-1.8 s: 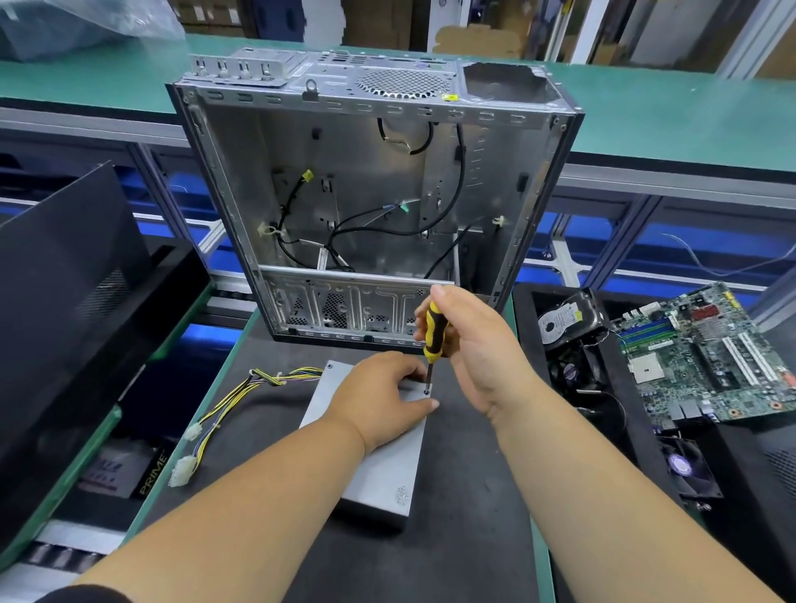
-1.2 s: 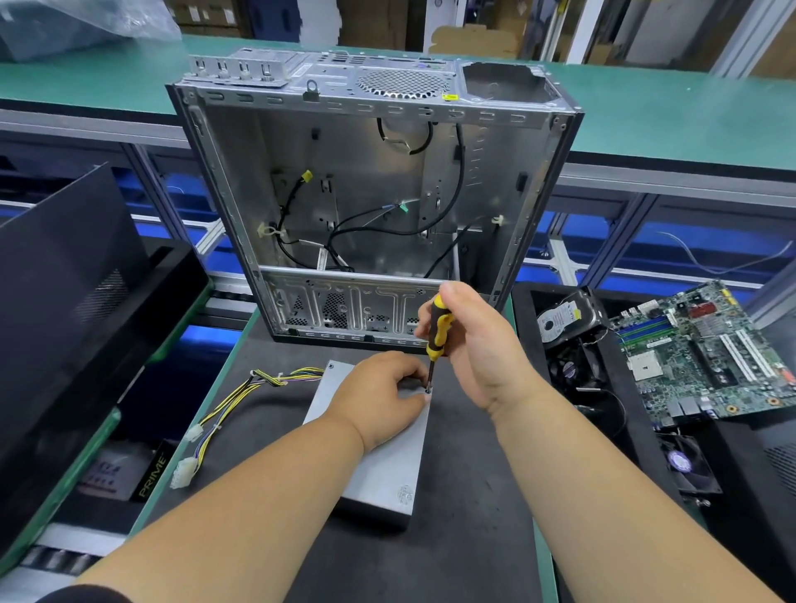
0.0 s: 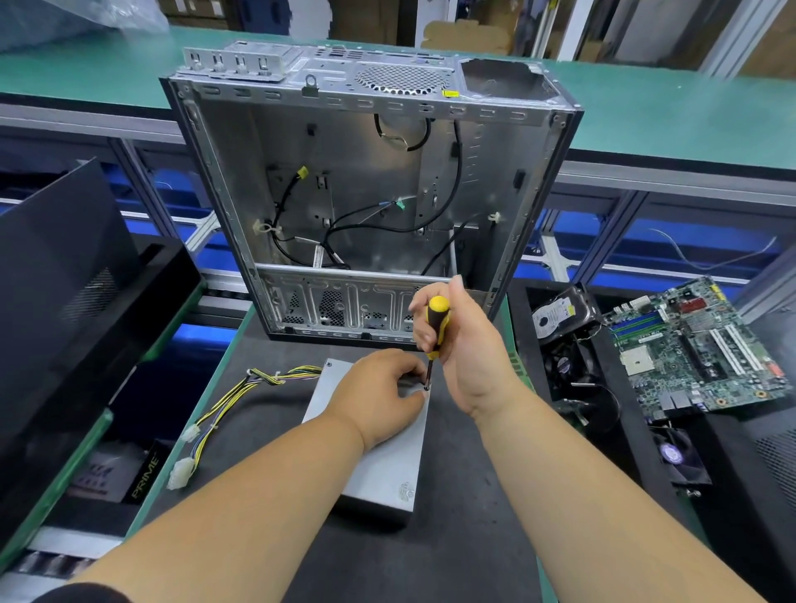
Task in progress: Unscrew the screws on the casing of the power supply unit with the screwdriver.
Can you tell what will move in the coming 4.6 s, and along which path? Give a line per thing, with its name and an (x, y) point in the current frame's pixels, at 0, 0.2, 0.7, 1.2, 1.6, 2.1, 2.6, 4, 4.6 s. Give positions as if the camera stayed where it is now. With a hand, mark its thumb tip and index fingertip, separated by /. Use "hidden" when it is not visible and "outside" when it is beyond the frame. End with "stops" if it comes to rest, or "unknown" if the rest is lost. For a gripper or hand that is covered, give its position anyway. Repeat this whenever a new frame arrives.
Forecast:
right hand: (437, 281)/(415, 314) (430, 294)/(429, 312) (457, 272)/(430, 305) (459, 273)/(433, 315) (435, 283)/(442, 306) (451, 274)/(423, 314) (460, 271)/(440, 309) (447, 286)/(441, 307) (455, 270)/(431, 310)

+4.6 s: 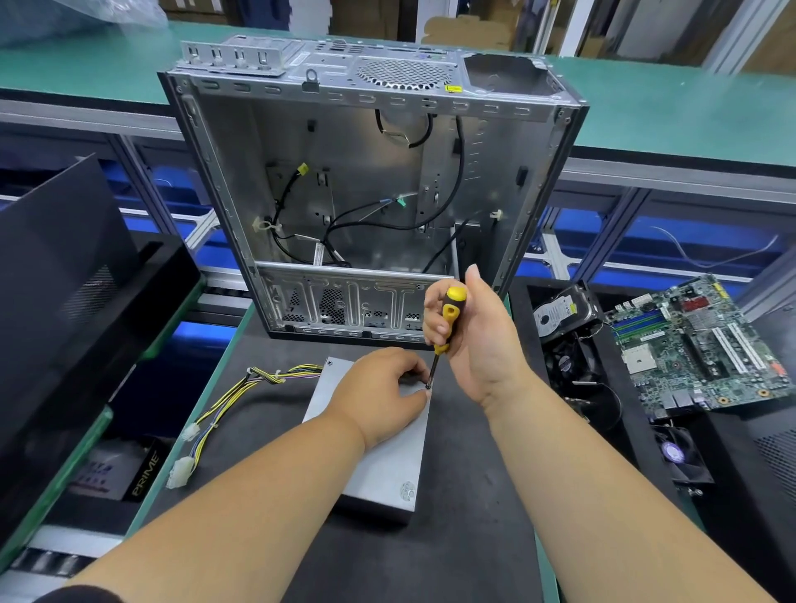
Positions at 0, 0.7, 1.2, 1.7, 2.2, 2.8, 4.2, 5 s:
right hand: (457, 268)/(433, 309) (458, 267)/(427, 311) (447, 277)/(430, 306) (443, 279)/(439, 302) (448, 275)/(412, 315) (443, 278)/(418, 314) (448, 277)/(444, 304) (479, 271)/(436, 313)

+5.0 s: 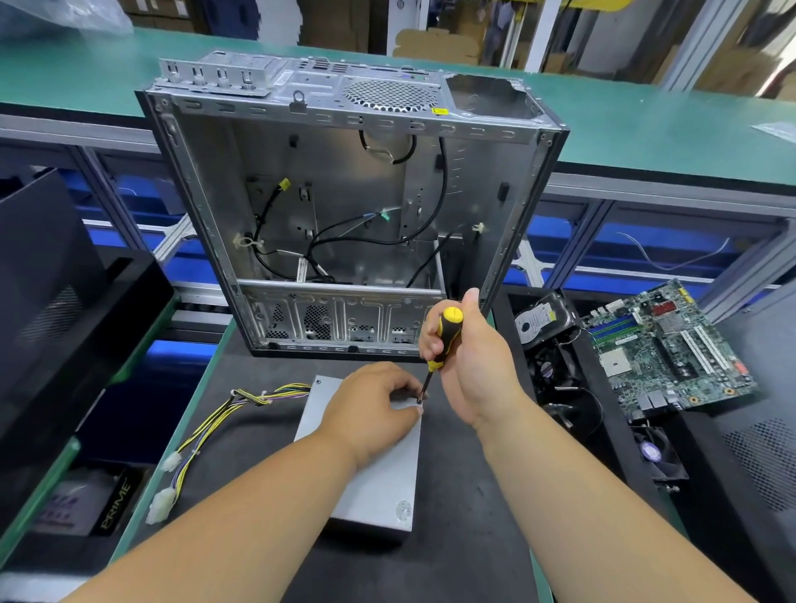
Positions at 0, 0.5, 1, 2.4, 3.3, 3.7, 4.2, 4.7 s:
yellow and black screwdriver: (443, 346) (436, 344) (443, 343) (457, 356) (465, 376) (460, 358) (384, 329) (303, 330)
small black screw: (419, 402) (420, 401) (421, 400) hidden (459, 404) (459, 404) hidden hidden
left hand: (419, 406)/(424, 396) (417, 404)/(421, 397) (422, 399)/(418, 397) (406, 370)/(419, 352) (360, 387)/(375, 368) (338, 400)/(330, 363) (327, 395)/(322, 370) (322, 397)/(317, 380)
right hand: (467, 286)/(428, 329) (447, 295)/(424, 324) (473, 286)/(431, 323) (433, 362)/(433, 364) (468, 382)/(467, 383) (433, 353)/(455, 372) (380, 301)/(372, 316) (304, 304)/(294, 319)

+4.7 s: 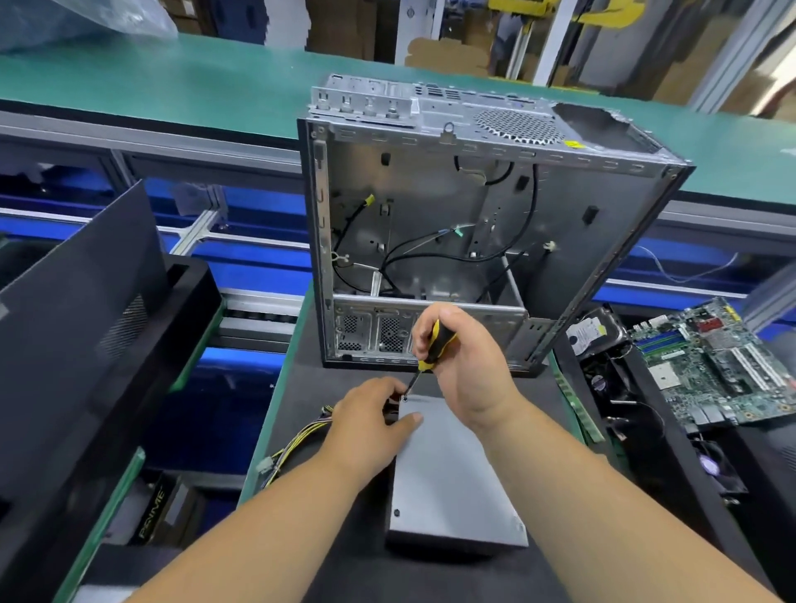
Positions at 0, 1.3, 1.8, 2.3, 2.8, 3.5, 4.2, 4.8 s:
yellow and black screwdriver: (433, 351) (423, 348) (417, 342) (427, 346) (429, 344) (419, 347) (441, 350) (420, 345)
right hand: (432, 325)/(423, 340) (429, 300)/(420, 327) (431, 290)/(403, 318) (433, 304)/(425, 325) (445, 298)/(412, 311) (431, 296)/(419, 323) (468, 287)/(437, 330) (438, 297)/(406, 319)

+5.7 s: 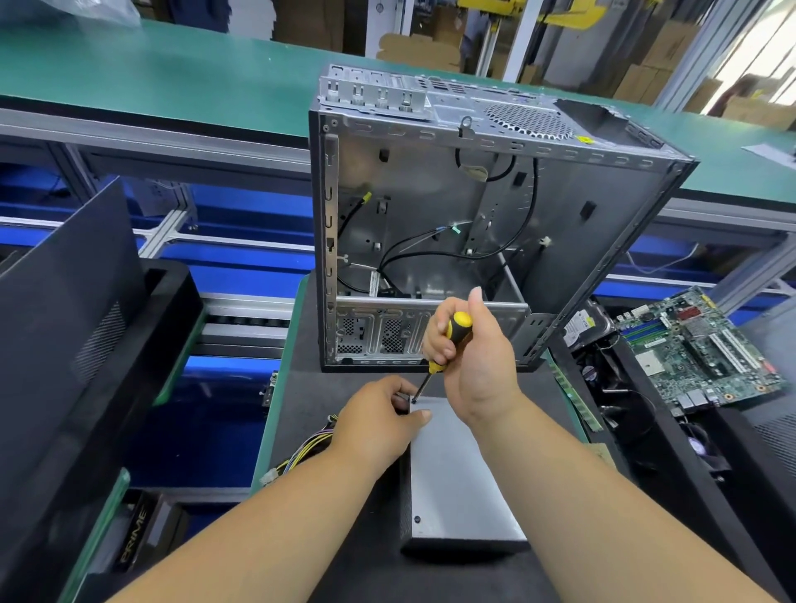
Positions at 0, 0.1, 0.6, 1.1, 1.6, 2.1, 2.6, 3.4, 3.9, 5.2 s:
yellow and black screwdriver: (445, 351) (437, 347) (437, 346) (436, 347) (442, 345) (435, 345) (439, 346) (440, 346) (436, 341) (460, 367)
small black screw: (414, 400) (414, 401) (414, 400) (413, 401) (415, 402) (413, 402) (414, 400) (413, 402) (414, 401) (433, 402)
left hand: (429, 410)/(420, 398) (428, 410)/(419, 398) (428, 409)/(417, 392) (428, 409)/(414, 398) (420, 405)/(414, 399) (420, 403)/(414, 398) (419, 404)/(414, 399) (419, 404)/(414, 398) (419, 401)/(414, 398) (418, 396)/(416, 394)
right hand: (466, 288)/(436, 328) (448, 293)/(435, 322) (459, 290)/(422, 322) (443, 304)/(440, 324) (459, 303)/(429, 320) (448, 301)/(432, 318) (460, 298)/(428, 316) (460, 286)/(428, 321) (455, 295)/(426, 318) (468, 336)/(441, 355)

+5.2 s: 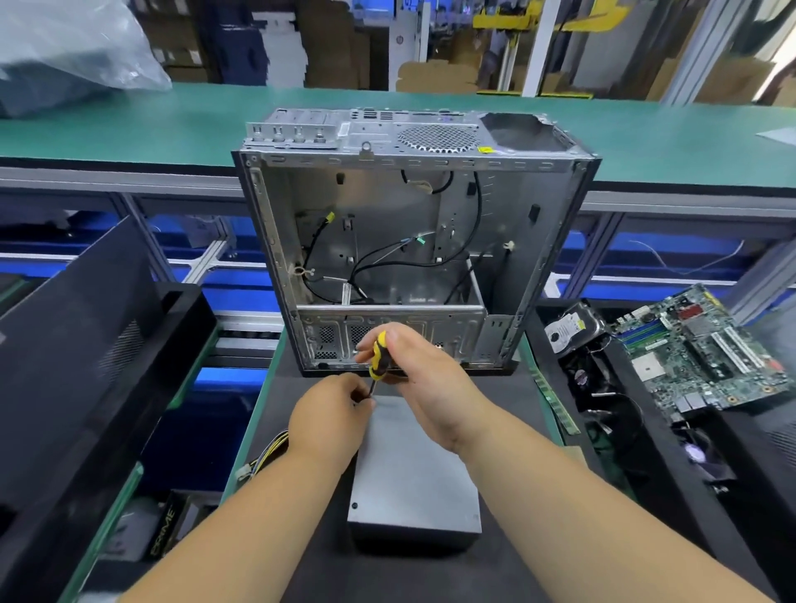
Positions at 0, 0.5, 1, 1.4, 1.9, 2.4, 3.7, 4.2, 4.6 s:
yellow and black screwdriver: (378, 361) (453, 340) (507, 348) (545, 356) (536, 386) (516, 401) (532, 414) (643, 473) (651, 458)
grey power supply unit with cables: (414, 465) (411, 466) (411, 466) (411, 466) (411, 466) (400, 467) (400, 469) (393, 465) (404, 460)
left hand: (371, 394)/(368, 392) (372, 386)/(365, 387) (360, 394)/(364, 384) (409, 379)/(409, 392) (506, 381)/(513, 403) (475, 414)/(453, 389) (485, 420)/(462, 398) (480, 424)/(422, 386) (489, 452)/(398, 385)
right hand: (387, 333)/(359, 349) (453, 304)/(429, 315) (511, 313)/(486, 323) (522, 326)/(511, 336) (500, 403)/(508, 393) (519, 405)/(514, 403) (539, 417)/(536, 416) (655, 484)/(656, 489) (652, 471)/(665, 476)

